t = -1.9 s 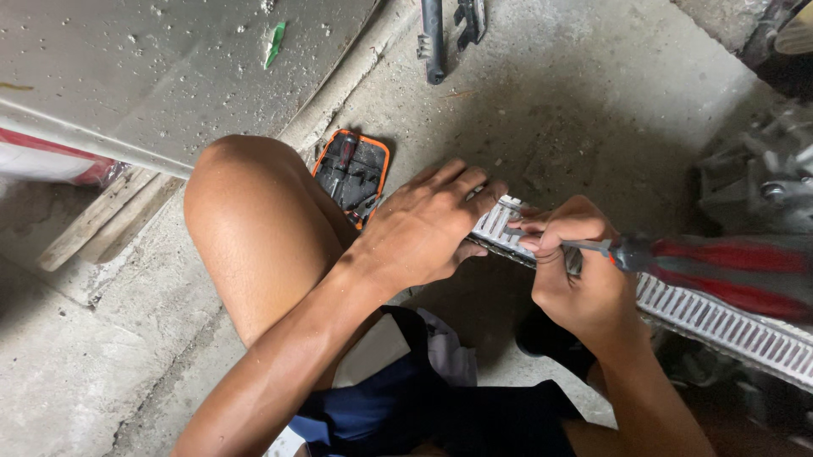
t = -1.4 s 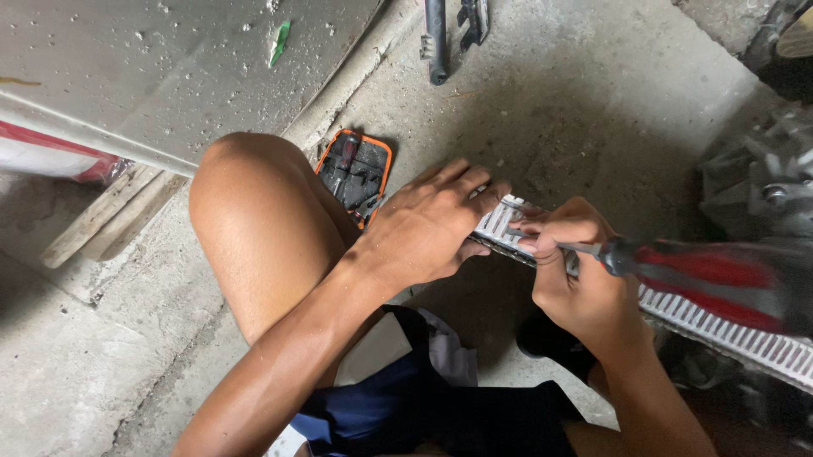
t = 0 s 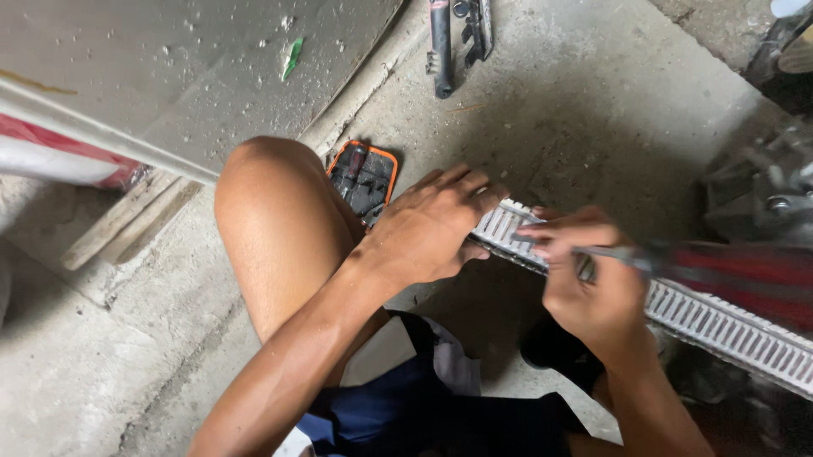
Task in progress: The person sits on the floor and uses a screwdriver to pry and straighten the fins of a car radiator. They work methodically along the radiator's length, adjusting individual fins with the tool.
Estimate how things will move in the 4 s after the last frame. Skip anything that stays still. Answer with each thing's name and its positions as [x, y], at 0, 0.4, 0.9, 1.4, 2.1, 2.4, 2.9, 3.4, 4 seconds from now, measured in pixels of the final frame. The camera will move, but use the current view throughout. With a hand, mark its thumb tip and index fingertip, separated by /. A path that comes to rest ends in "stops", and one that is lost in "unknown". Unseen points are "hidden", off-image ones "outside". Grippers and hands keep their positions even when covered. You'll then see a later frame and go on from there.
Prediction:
large red and black flathead screwdriver: [642, 259] [805, 250] [741, 262] [728, 280] [649, 286] [645, 284] [659, 285] [666, 282] [612, 281]
car radiator core: [650, 298] [614, 293] [600, 298] [617, 299] [639, 305] [636, 307] [630, 304] [627, 299] [626, 295]
left hand: [477, 259]/[499, 194] [452, 247]/[481, 197] [429, 243]/[467, 221] [455, 267]/[471, 206] [474, 276]/[503, 210] [472, 276]/[504, 210] [471, 277]/[509, 212] stops
right hand: [545, 235]/[554, 241] [714, 225]/[738, 245] [687, 246]/[688, 246] [579, 266]/[615, 255] [553, 253]/[577, 256] [550, 252]/[572, 256] [556, 252]/[580, 256] [558, 251]/[583, 255] [549, 250]/[558, 258]

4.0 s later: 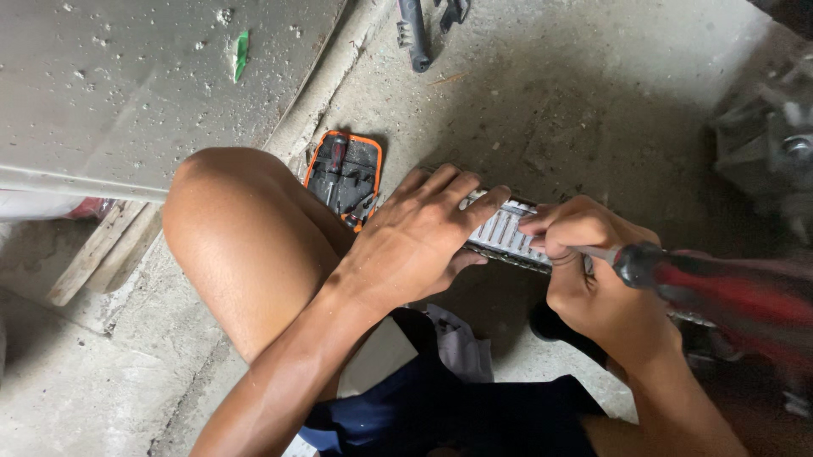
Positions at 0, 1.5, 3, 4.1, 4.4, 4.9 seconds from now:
large red and black flathead screwdriver: [619, 258] [660, 209] [605, 291] [563, 72] [624, 176] [636, 194]
car radiator core: [635, 269] [663, 259] [685, 275] [662, 276] [650, 275] [628, 284]
left hand: [474, 265]/[504, 192] [773, 371]/[770, 237] outside/[727, 316] [721, 11]/[658, 74] [630, 171]/[646, 68] [473, 289]/[492, 203]
right hand: [548, 230]/[559, 238] [517, 218]/[527, 203] [496, 222]/[518, 179] [503, 241]/[516, 211] [525, 220]/[546, 205] [518, 234]/[549, 218]

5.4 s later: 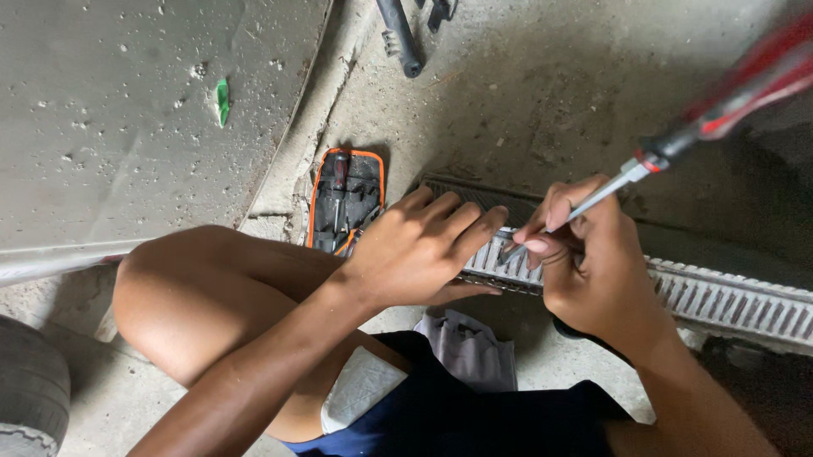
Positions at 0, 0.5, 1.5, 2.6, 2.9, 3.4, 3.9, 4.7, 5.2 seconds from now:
large red and black flathead screwdriver: [638, 169] [592, 132] [594, 253] [600, 211] outside [748, 230] [698, 227] [629, 271] [601, 309]
car radiator core: [650, 284] [662, 287] [666, 292] [645, 260] [648, 278] [682, 297] [668, 298] [655, 296] [654, 277]
left hand: [484, 295]/[498, 212] [490, 298]/[507, 213] [499, 290]/[506, 208] [486, 262]/[495, 191] [484, 284]/[490, 210] [476, 304]/[505, 233] [472, 297]/[493, 266] [478, 294]/[500, 270] [491, 292]/[505, 259]
right hand: [530, 234]/[554, 217] [511, 222]/[534, 205] [516, 263]/[527, 265] [530, 228]/[540, 231] [702, 232]/[753, 226] [569, 247]/[599, 243] [554, 244]/[577, 240] [528, 265]/[544, 269] [528, 268]/[539, 285]

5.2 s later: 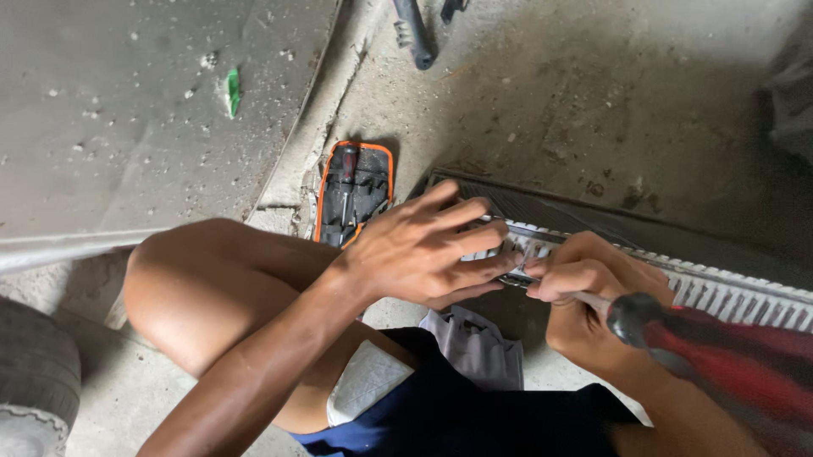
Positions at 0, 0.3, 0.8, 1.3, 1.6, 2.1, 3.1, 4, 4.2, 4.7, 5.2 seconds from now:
large red and black flathead screwdriver: [612, 311] [600, 277] [729, 255] [685, 255] [631, 286] [670, 270] [641, 288] [723, 282] [699, 297] [674, 318] [651, 304]
car radiator core: [667, 279] [662, 260] [683, 287] [687, 292] [672, 274] [685, 291] [680, 267] [692, 286] [685, 281] [691, 283] [692, 276]
left hand: [499, 290]/[515, 257] [500, 288]/[517, 262] [492, 289]/[527, 214] [498, 292]/[521, 213] [499, 289]/[521, 215] [501, 282]/[524, 208] [513, 282]/[537, 205] [511, 288]/[527, 202] [513, 288]/[527, 204] [518, 290]/[533, 201] [527, 284]/[542, 199]
right hand: [538, 268]/[550, 285] [546, 267]/[550, 269] [585, 250]/[599, 248] [561, 246]/[576, 249] [545, 264]/[560, 270] [565, 256]/[577, 260] [560, 254]/[570, 264] [580, 250]/[607, 257] [568, 246]/[594, 257] [563, 249]/[586, 264] [569, 247]/[582, 259]

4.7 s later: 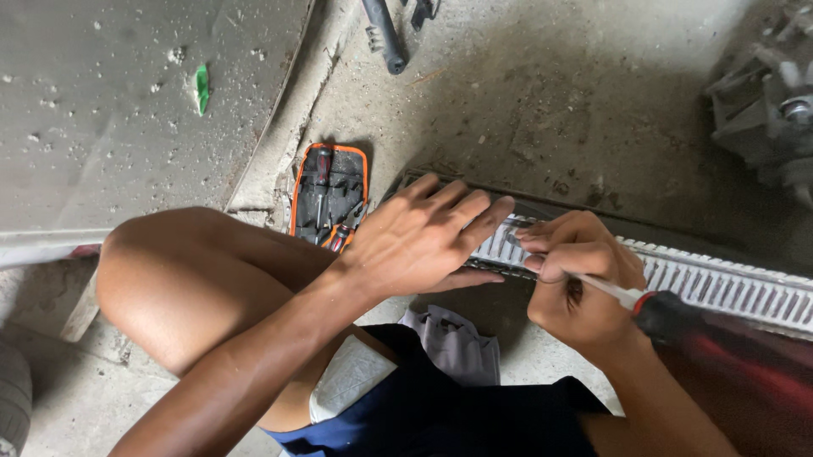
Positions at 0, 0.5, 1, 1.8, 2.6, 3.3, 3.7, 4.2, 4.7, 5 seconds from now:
large red and black flathead screwdriver: [634, 301] [613, 289] [612, 288] [764, 304] [665, 249] [682, 192] [674, 188] [626, 194] [607, 184] [635, 162]
car radiator core: [648, 269] [651, 262] [652, 255] [637, 265] [666, 281] [647, 277] [651, 280] [657, 274] [656, 271] [668, 275]
left hand: [491, 284]/[502, 197] [500, 278]/[511, 196] [506, 274]/[516, 192] [501, 279]/[502, 206] [491, 286]/[496, 208] [495, 288]/[493, 210] [488, 287]/[488, 208] [485, 284]/[482, 206] [481, 280]/[483, 205] [478, 279]/[484, 205]
right hand: [532, 242]/[552, 253] [537, 239]/[549, 249] [542, 244]/[549, 252] [616, 254]/[648, 248] [552, 253]/[565, 259] [578, 198]/[570, 209] [570, 233]/[577, 236] [550, 241]/[554, 239] [546, 228]/[548, 231] [557, 211]/[566, 215]

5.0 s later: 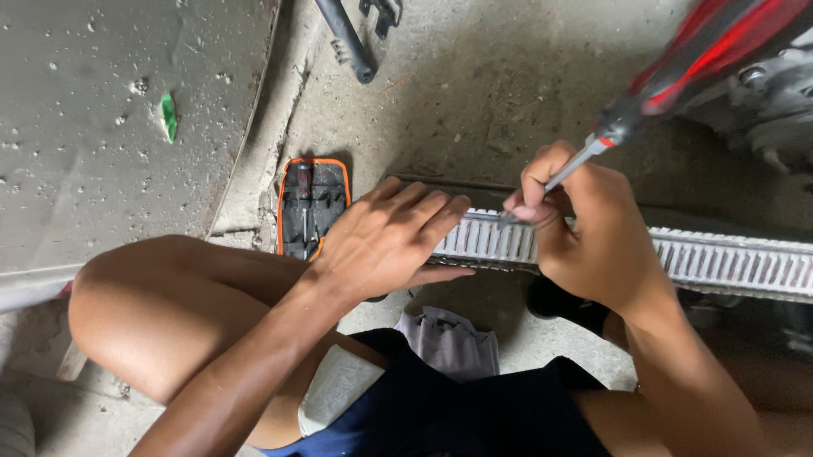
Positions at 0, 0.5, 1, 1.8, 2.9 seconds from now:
large red and black flathead screwdriver: [598, 143] [585, 169] [617, 153] [575, 105] [534, 96]
left hand: [464, 275]/[461, 202] [462, 274]/[457, 200] [462, 274]/[457, 200] [463, 276]/[458, 203] outside/[607, 20]
right hand: [531, 199]/[539, 203] [520, 227]/[534, 230] [534, 208]/[547, 209] [522, 200]/[528, 193] [485, 202]/[485, 145]

